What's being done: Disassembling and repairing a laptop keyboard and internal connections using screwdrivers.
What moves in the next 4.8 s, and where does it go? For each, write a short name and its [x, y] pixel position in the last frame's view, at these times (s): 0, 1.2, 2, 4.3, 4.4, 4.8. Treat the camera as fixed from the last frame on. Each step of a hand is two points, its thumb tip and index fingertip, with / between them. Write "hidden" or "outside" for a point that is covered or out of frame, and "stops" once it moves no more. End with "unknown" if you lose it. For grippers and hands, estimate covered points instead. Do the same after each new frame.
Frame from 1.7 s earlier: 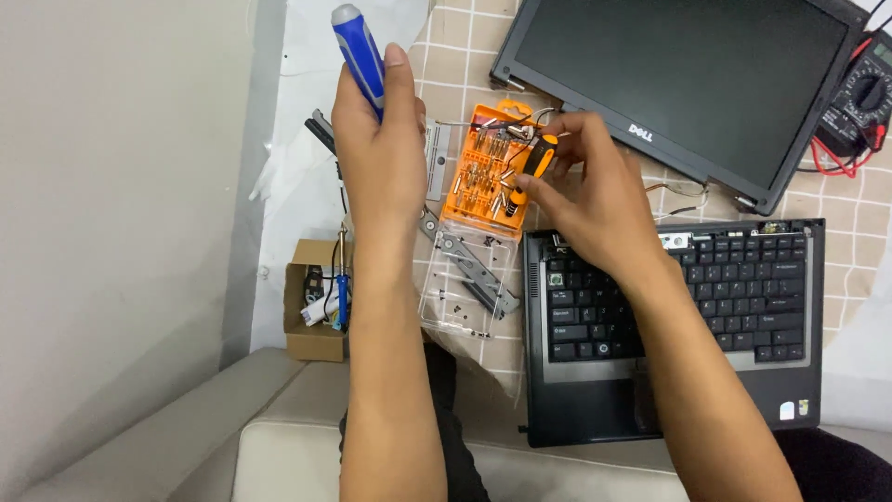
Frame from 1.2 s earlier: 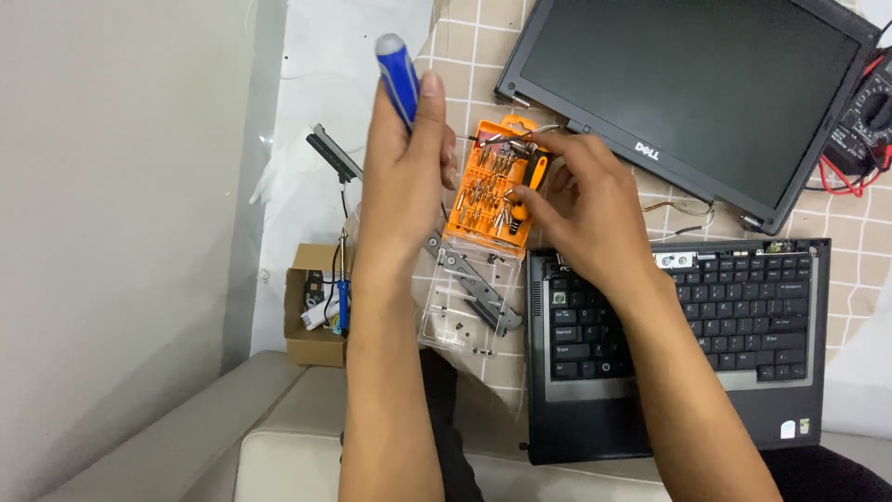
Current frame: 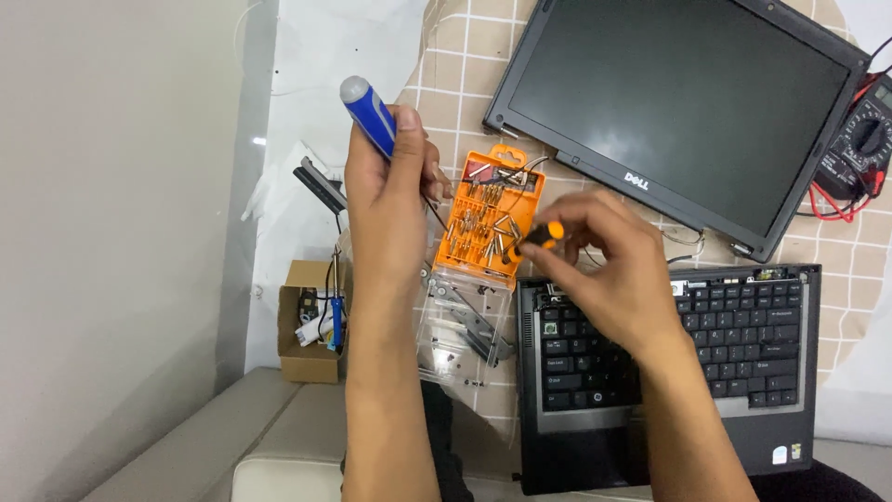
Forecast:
blue and grey screwdriver: [382, 134] [376, 132] [373, 125] [370, 179] [369, 188] [358, 209]
orange and black bit screwdriver: [534, 241] [548, 204] [563, 200] [508, 237] stops
left hand: [405, 115]/[426, 122] [398, 117]/[425, 125] [393, 113]/[423, 126] [321, 152]/[384, 136] [321, 161]/[383, 143] [292, 188]/[362, 165]
right hand: [527, 259]/[536, 228] [549, 224]/[568, 205] [581, 206]/[590, 179] unknown

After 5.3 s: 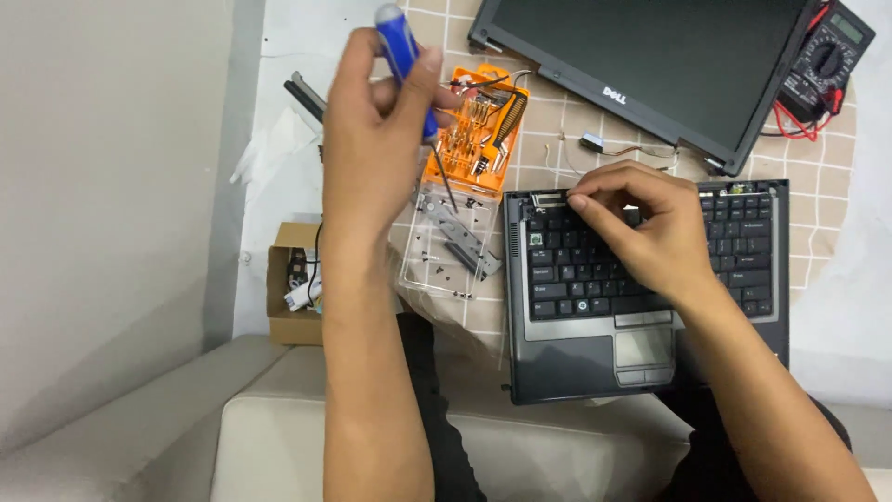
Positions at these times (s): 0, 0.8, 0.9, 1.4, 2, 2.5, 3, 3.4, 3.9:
blue and grey screwdriver: [410, 72] [353, 122] [356, 128] [397, 141] [370, 160] [397, 162] [391, 167] [402, 164] [428, 166]
left hand: [433, 63]/[427, 59] [380, 126]/[346, 91] [382, 129]/[352, 95] [424, 147]/[404, 112] [398, 184]/[384, 141] [420, 192]/[411, 150] [406, 198]/[402, 151] [420, 196]/[419, 147] [445, 192]/[443, 148]
right hand: [578, 206]/[579, 200] [557, 230]/[559, 221] [562, 230]/[565, 221] [568, 224]/[573, 218] [571, 223]/[573, 217] [568, 222]/[571, 217] [567, 225]/[569, 219] [566, 228]/[568, 222] [558, 238]/[560, 228]

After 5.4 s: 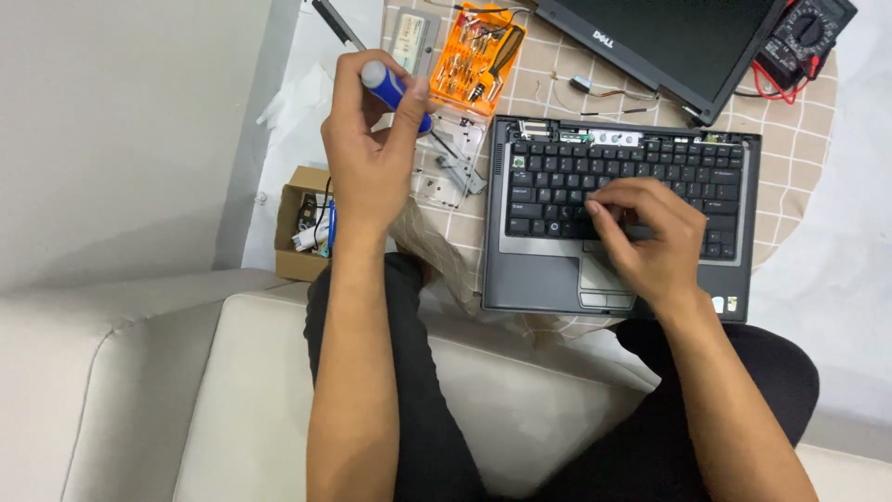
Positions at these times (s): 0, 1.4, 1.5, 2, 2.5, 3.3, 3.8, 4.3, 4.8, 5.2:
blue and grey screwdriver: [399, 100] [420, 114] [424, 115] [404, 101] [408, 110] [384, 106] [399, 108] [378, 101] [368, 96] [371, 96]
left hand: [423, 87]/[403, 76] [440, 109]/[426, 94] [447, 114]/[432, 95] [429, 94]/[412, 82] [435, 106]/[418, 91] [412, 99]/[391, 84] [430, 104]/[403, 83] [405, 92]/[380, 76] [396, 86]/[369, 74] [402, 86]/[377, 69]

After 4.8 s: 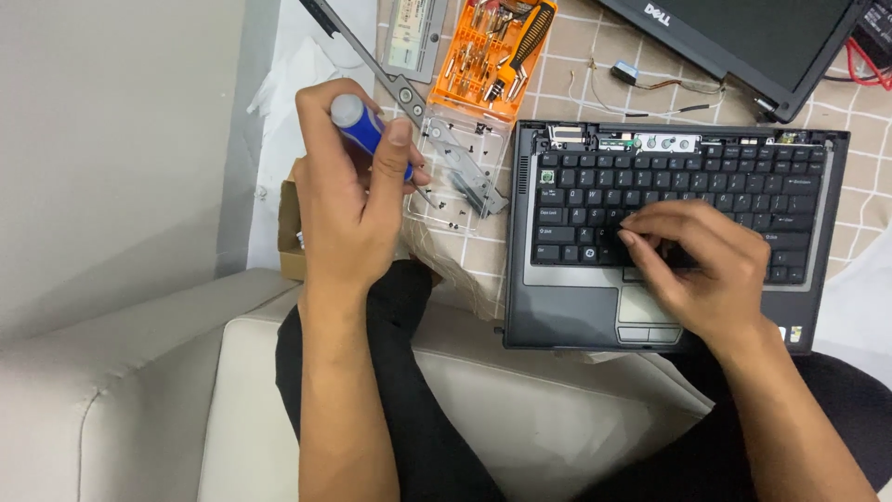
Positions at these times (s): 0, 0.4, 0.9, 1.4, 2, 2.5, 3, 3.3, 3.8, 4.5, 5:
blue and grey screwdriver: [369, 137] [373, 135] [393, 136] [446, 120] [536, 98] [554, 98] [608, 13] [607, 8] outside [885, 46] [858, 58]
left hand: [404, 122]/[369, 106] [412, 122]/[378, 99] [427, 124]/[396, 100] [419, 78]/[405, 63] [482, 49]/[477, 16] [506, 58]/[492, 15] [650, 26]/[642, 2] [652, 45]/[646, 5] [684, 36]/[671, 5] [824, 113]/[855, 58] [819, 108]/[834, 86]
right hand: [628, 235]/[633, 227] [627, 233]/[630, 225] [625, 234]/[628, 226] [599, 220]/[604, 206] [622, 188]/[632, 172] [644, 178]/[660, 163] [667, 119]/[676, 105] [632, 120]/[636, 107] [633, 133]/[641, 113] [864, 83]/outside [839, 81]/[881, 49]

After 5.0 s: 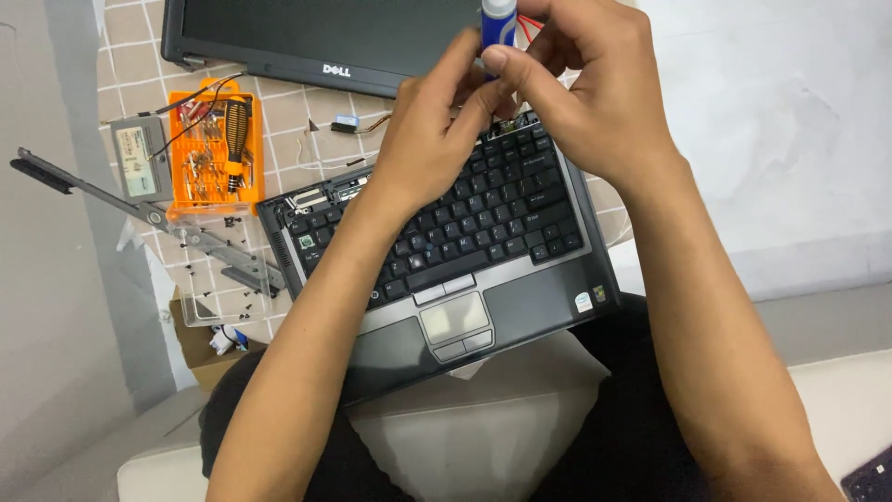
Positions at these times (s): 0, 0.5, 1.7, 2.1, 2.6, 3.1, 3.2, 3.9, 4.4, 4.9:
blue and grey screwdriver: [498, 33] [498, 37] [518, 64] [522, 67] [518, 72] [522, 73] [537, 68] [508, 91] stops
left hand: [504, 86]/[506, 61] [506, 89]/[510, 54] [526, 117]/[523, 69] [516, 120]/[515, 39] [518, 127]/[509, 18] [518, 125]/[507, 18] [527, 118]/[502, 29] [501, 136]/[495, 36] [517, 127]/[512, 43] [511, 129]/[499, 40]
right hand: [493, 60]/[500, 22] [492, 64]/[494, 17] [509, 88]/[526, 42] [506, 91]/[511, 50] [509, 102]/[508, 67] [507, 90]/[514, 63] [493, 79]/[533, 65] [512, 111]/[500, 61] [509, 109]/[492, 57] [516, 101]/[500, 68]

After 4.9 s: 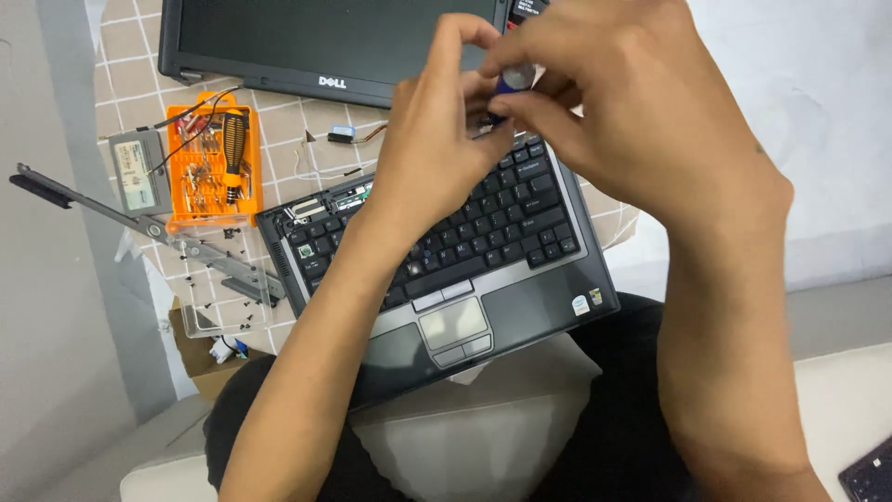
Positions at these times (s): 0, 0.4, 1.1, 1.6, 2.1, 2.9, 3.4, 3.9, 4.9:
blue and grey screwdriver: [509, 88] [518, 86] [519, 66] [448, 58] [452, 82] [456, 93] [459, 98] [462, 105] [466, 109]
left hand: [508, 131]/[494, 43] [514, 129]/[495, 40] [512, 125]/[512, 82] [457, 91]/[449, 59] [457, 151]/[431, 96] [454, 165]/[430, 110] [455, 166]/[434, 111] [453, 167]/[435, 119] [469, 156]/[435, 114]
right hand: [512, 102]/[495, 70] [511, 110]/[493, 61] [493, 90]/[526, 41] [528, 139]/[516, 124] [513, 158]/[509, 149] [527, 149]/[511, 149] [529, 147]/[510, 147] [531, 145]/[511, 149] [511, 154]/[523, 139]

